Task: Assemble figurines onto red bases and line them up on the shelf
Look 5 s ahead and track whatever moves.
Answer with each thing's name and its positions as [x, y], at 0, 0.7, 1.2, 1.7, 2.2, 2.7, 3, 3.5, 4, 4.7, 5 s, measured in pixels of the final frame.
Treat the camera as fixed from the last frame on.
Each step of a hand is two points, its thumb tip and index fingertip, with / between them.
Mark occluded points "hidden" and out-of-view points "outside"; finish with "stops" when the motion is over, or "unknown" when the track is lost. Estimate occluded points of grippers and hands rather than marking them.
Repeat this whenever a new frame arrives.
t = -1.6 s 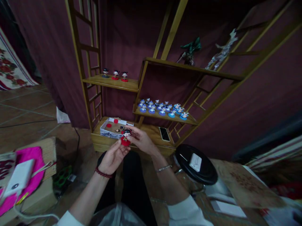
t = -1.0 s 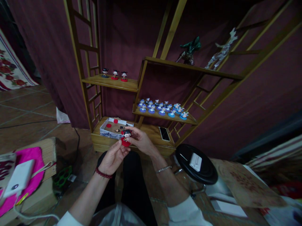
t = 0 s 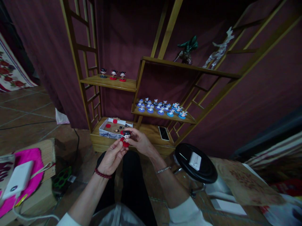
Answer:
figurine in red dress with hair buns on red base: [126, 138] [126, 137] [124, 134] [122, 123] [119, 111] [118, 104] [118, 100] [118, 92] [118, 86] [117, 76] [120, 72]
left hand: [124, 143]/[125, 139] [122, 141]/[126, 138] [120, 137]/[125, 136] [119, 126]/[124, 124] [116, 114]/[120, 113] [114, 107]/[118, 107] [114, 103]/[119, 104] [114, 96]/[119, 97] [114, 88]/[119, 90] [113, 79]/[114, 82] [112, 80]/[114, 79]
right hand: [125, 140]/[124, 131] [127, 139]/[125, 126] [126, 138]/[125, 122] [124, 131]/[126, 112] [120, 120]/[122, 106] [117, 111]/[119, 101] [117, 108]/[118, 101] [116, 99]/[117, 94] [115, 91]/[116, 87] [113, 82]/[116, 79] [116, 77]/[119, 73]

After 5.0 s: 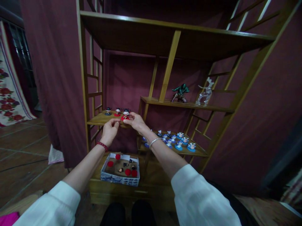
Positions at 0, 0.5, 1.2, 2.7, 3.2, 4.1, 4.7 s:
left hand: [119, 123]/[120, 121] [111, 120]/[112, 120] unknown

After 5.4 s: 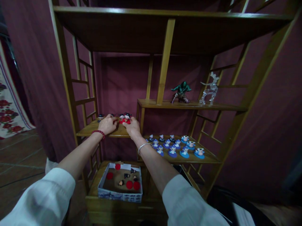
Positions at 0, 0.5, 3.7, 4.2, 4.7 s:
left hand: [117, 122]/[117, 121] [125, 125]/[122, 125] [118, 124]/[119, 125] stops

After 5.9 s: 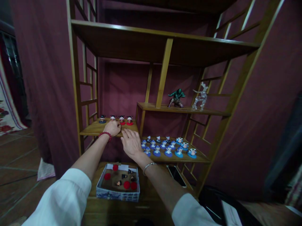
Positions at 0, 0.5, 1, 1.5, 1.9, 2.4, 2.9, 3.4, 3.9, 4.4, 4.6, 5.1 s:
left hand: [120, 126]/[120, 127] [127, 126]/[128, 126] [128, 126]/[127, 128] [107, 123]/[107, 123] [106, 123]/[101, 121] [106, 122]/[102, 120] [105, 122]/[100, 122] [104, 123]/[103, 123] [118, 125]/[117, 123] stops

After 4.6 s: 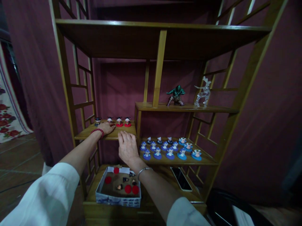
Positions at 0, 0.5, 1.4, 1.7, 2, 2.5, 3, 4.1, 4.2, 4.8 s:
left hand: [116, 126]/[114, 125] [115, 126]/[113, 125] [115, 126]/[113, 125] [115, 126]/[113, 125] [115, 126]/[113, 125] [115, 126]/[113, 125] [114, 127]/[113, 125] [122, 127]/[123, 124] stops

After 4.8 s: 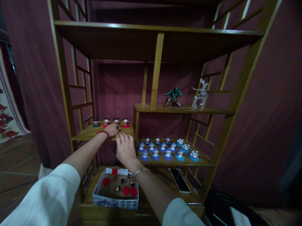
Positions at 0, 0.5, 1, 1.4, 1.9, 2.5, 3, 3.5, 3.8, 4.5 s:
left hand: [121, 128]/[120, 127] [120, 128]/[121, 127] [120, 128]/[120, 126] [120, 128]/[120, 126] [119, 129]/[120, 127] [127, 126]/[127, 126] [131, 130]/[129, 128] stops

